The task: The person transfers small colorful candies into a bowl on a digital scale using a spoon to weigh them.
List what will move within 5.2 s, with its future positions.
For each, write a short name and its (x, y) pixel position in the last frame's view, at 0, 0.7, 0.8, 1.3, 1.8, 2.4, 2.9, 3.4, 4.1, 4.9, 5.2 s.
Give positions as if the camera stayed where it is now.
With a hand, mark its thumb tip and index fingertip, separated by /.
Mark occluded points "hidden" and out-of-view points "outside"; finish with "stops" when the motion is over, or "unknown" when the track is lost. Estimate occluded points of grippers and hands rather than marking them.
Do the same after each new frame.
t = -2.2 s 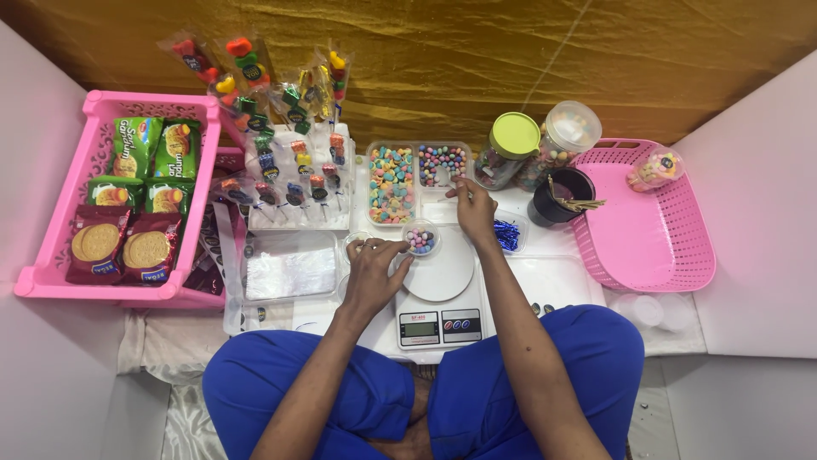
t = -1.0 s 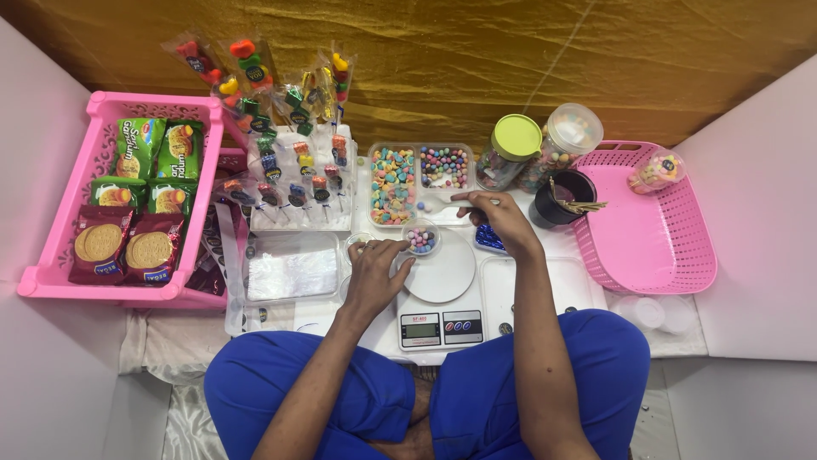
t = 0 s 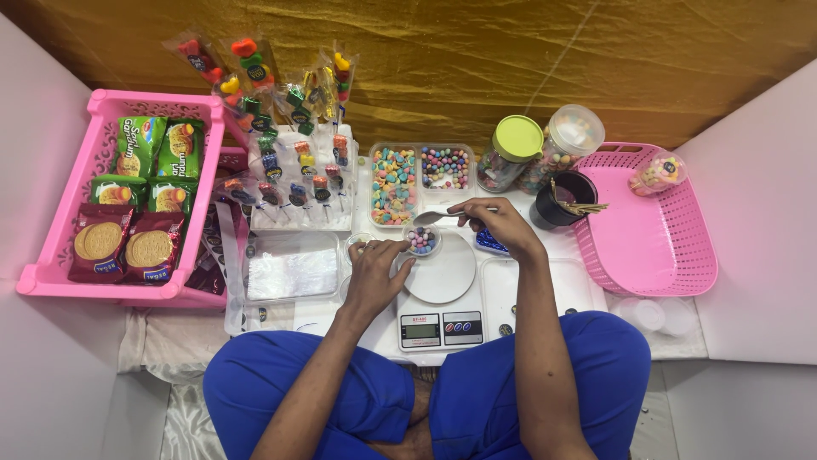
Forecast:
metal spoon: (452, 215) (464, 189) (461, 189) (461, 188) (463, 186) (463, 186) (471, 183) (470, 184) (454, 219) (461, 189) (467, 188)
right hand: (465, 209)/(450, 209) (468, 188)/(460, 184) (466, 187)/(457, 184) (466, 185)/(456, 181) (469, 184)/(457, 180) (468, 185)/(456, 178) (480, 185)/(469, 175) (480, 185)/(468, 177) (469, 212)/(452, 209) (468, 192)/(459, 185) (471, 192)/(461, 182)

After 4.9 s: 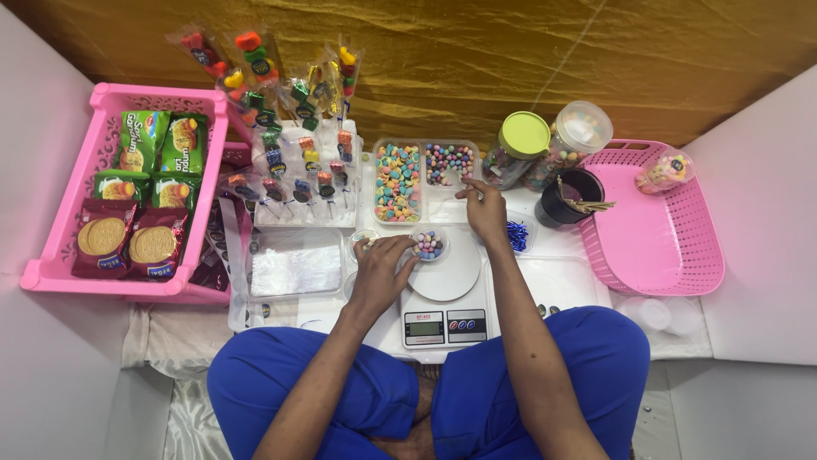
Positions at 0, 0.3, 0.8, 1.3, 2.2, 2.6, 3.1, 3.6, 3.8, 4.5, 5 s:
metal spoon: (466, 185) (471, 185) (474, 186) (468, 212) (469, 192) (466, 186) (471, 185) (467, 185) (468, 183) (477, 191) (462, 225)
right hand: (473, 188)/(463, 182) (476, 189)/(465, 179) (484, 187)/(472, 176) (482, 206)/(465, 201) (482, 198)/(467, 187) (470, 187)/(462, 180) (478, 187)/(466, 178) (471, 187)/(460, 180) (475, 185)/(463, 176) (493, 192)/(480, 183) (469, 222)/(458, 217)

